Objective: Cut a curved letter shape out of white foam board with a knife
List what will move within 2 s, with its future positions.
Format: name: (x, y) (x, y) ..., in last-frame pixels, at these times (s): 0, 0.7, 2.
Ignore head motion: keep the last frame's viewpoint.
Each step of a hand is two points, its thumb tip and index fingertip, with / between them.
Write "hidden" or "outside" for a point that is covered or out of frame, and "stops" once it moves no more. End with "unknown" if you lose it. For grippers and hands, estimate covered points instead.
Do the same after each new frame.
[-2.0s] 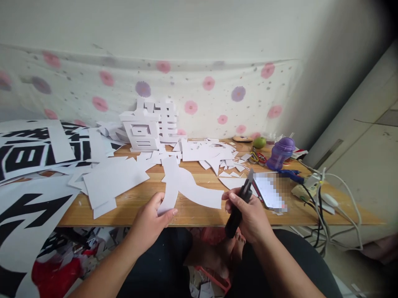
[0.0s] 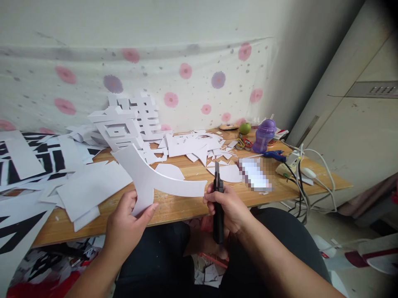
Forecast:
white curved foam letter: (145, 175) hidden (178, 169)
black utility knife: (218, 204) (208, 181) (214, 179)
right hand: (206, 196)/(210, 191) (210, 184)/(206, 176) (209, 177)/(201, 162)

